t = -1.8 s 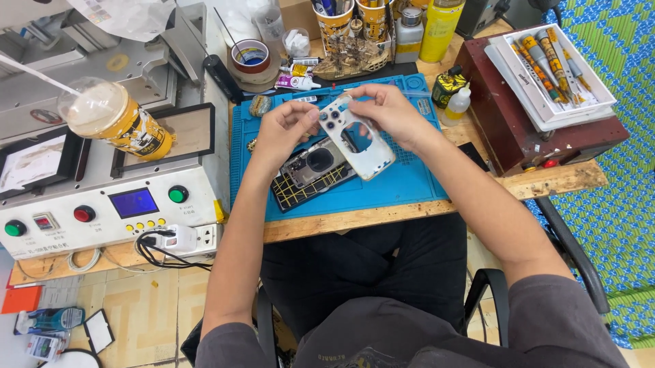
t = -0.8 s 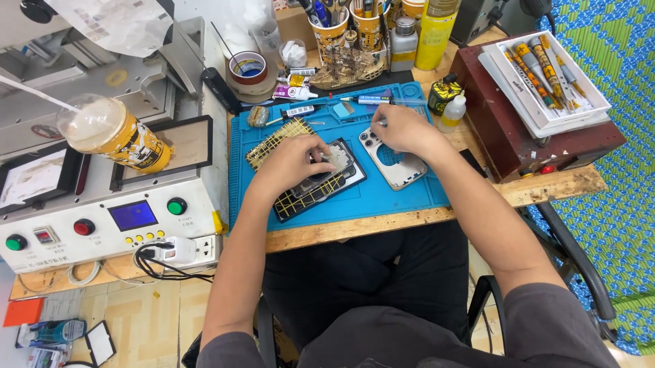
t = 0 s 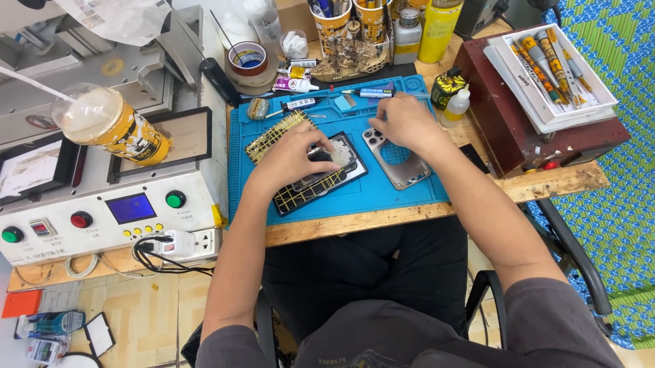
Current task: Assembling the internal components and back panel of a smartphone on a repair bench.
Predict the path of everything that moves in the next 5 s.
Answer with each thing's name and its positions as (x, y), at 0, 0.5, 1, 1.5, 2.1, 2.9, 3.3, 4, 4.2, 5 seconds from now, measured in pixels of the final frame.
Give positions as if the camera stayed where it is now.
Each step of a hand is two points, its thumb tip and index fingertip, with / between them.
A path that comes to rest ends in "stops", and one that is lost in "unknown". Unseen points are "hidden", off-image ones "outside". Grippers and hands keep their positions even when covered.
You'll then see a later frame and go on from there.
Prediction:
white iPhone back housing: (323, 163) (323, 164) (323, 161) (324, 162) (324, 156) (319, 132) (325, 131) (341, 83) (328, 87) (345, 115)
left hand: (333, 169)/(329, 151) (336, 179)/(330, 142) (336, 176)/(331, 141) (335, 178)/(333, 145) (332, 165)/(331, 144) (310, 123)/(317, 125) (312, 113)/(319, 118) (322, 91)/(318, 93) (304, 87)/(306, 88) (319, 102)/(307, 66)
right hand: (376, 118)/(382, 120) (375, 113)/(380, 115) (372, 113)/(376, 113) (368, 116)/(370, 116) (366, 118)/(367, 118) (365, 117)/(364, 113) (346, 111)/(341, 105) (373, 79)/(372, 77) (361, 87)/(360, 82) (348, 113)/(333, 104)

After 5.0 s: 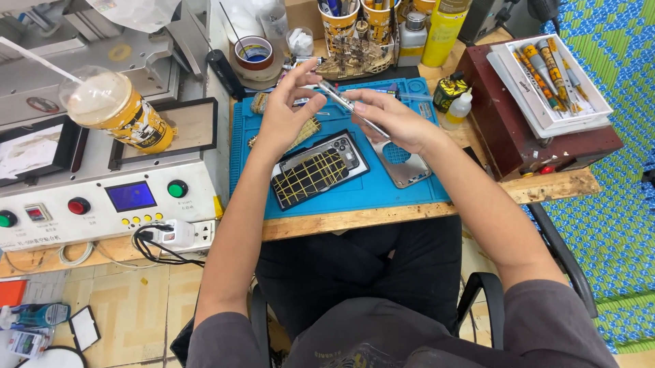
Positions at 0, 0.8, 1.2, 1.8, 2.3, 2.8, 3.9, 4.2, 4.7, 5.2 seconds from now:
white iPhone back housing: (350, 108) (335, 108) (334, 112) (335, 116) (334, 117) (333, 119) (338, 105) stops
left hand: (324, 95)/(314, 60) (319, 94)/(321, 94) (320, 91)/(321, 89) (311, 81)/(321, 79) (310, 80)/(319, 75) (301, 77)/(314, 75) (341, 111)/(338, 101) (342, 114)/(339, 102) (342, 116)/(337, 106) (336, 106)/(335, 100)
right hand: (353, 107)/(337, 99) (352, 120)/(346, 92) (348, 126)/(341, 106) (345, 129)/(341, 113) (344, 130)/(339, 113) (347, 130)/(341, 115) (351, 114)/(347, 97) (348, 117)/(344, 97) (345, 126)/(339, 93) (346, 128)/(339, 97)

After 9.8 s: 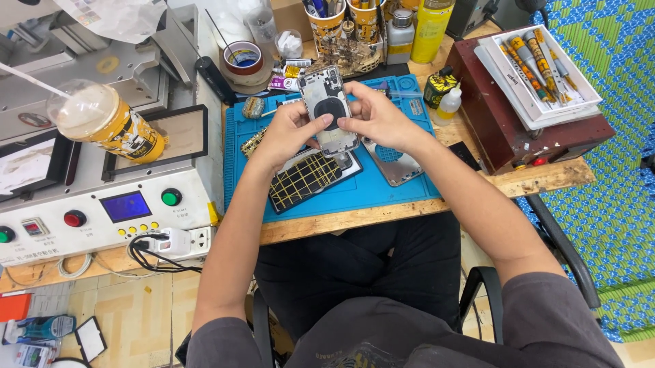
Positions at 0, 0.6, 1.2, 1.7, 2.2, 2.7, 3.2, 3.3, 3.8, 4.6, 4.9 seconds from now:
white iPhone back housing: (329, 110) (327, 100) (322, 103) (320, 103) (328, 104) (331, 105) (337, 107) (337, 106) (330, 113) (343, 109) (344, 108)
left hand: (334, 116)/(334, 113) (336, 114)/(328, 100) (324, 105)/(308, 65) (313, 95)/(306, 63) (335, 104)/(324, 73) (332, 103)/(327, 75) (335, 109)/(332, 80) (333, 108)/(331, 78) (323, 107)/(324, 92) (317, 105)/(320, 88) (319, 109)/(319, 87)
right hand: (336, 121)/(327, 97) (329, 123)/(329, 81) (331, 125)/(318, 94) (332, 125)/(318, 89) (332, 115)/(326, 94) (334, 116)/(331, 102) (335, 122)/(333, 99) (333, 122)/(331, 97) (329, 123)/(317, 102) (341, 100)/(330, 90) (341, 100)/(333, 82)

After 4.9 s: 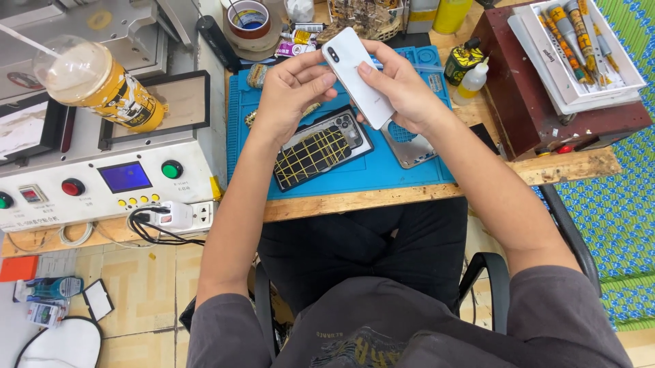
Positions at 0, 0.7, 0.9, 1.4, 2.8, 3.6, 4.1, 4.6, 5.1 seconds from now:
white iPhone back housing: (359, 79) (360, 77) (360, 76) (360, 75) (359, 74) (361, 88) (359, 79) (354, 71) (320, 83)
left hand: (332, 79)/(332, 53) (334, 78)/(334, 54) (333, 78)/(334, 54) (333, 79)/(333, 53) (333, 79)/(331, 55) (346, 86)/(336, 26) (355, 71)/(342, 36) (354, 71)/(337, 34) (312, 72)/(301, 47)
right hand: (357, 69)/(348, 48) (358, 67)/(350, 40) (359, 67)/(350, 39) (357, 67)/(351, 39) (359, 67)/(352, 37) (358, 79)/(344, 42) (371, 83)/(355, 47) (353, 99)/(344, 55) (437, 49)/(446, 11)

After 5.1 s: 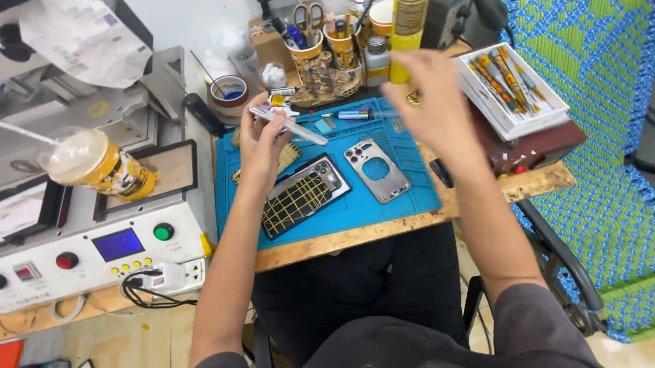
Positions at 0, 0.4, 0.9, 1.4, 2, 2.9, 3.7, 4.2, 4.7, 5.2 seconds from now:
white iPhone back housing: (289, 125) (283, 116) (286, 114) (285, 114) (285, 114) (282, 115) (272, 115) (303, 110) (333, 92) (331, 95)
left hand: (280, 117)/(268, 96) (280, 107)/(263, 83) (283, 105)/(266, 81) (281, 105)/(265, 79) (281, 104)/(265, 78) (277, 104)/(263, 78) (277, 103)/(251, 80) (286, 111)/(264, 86) (290, 156)/(283, 156) (303, 188)/(291, 170)
right hand: (385, 86)/(387, 55) (471, 77)/(490, 50) (476, 78)/(489, 50) (476, 78)/(489, 50) (474, 80)/(490, 50) (447, 72)/(464, 37) (291, 134)/(278, 106) (313, 122)/(313, 104) (339, 84)/(332, 73) (338, 87)/(332, 79)

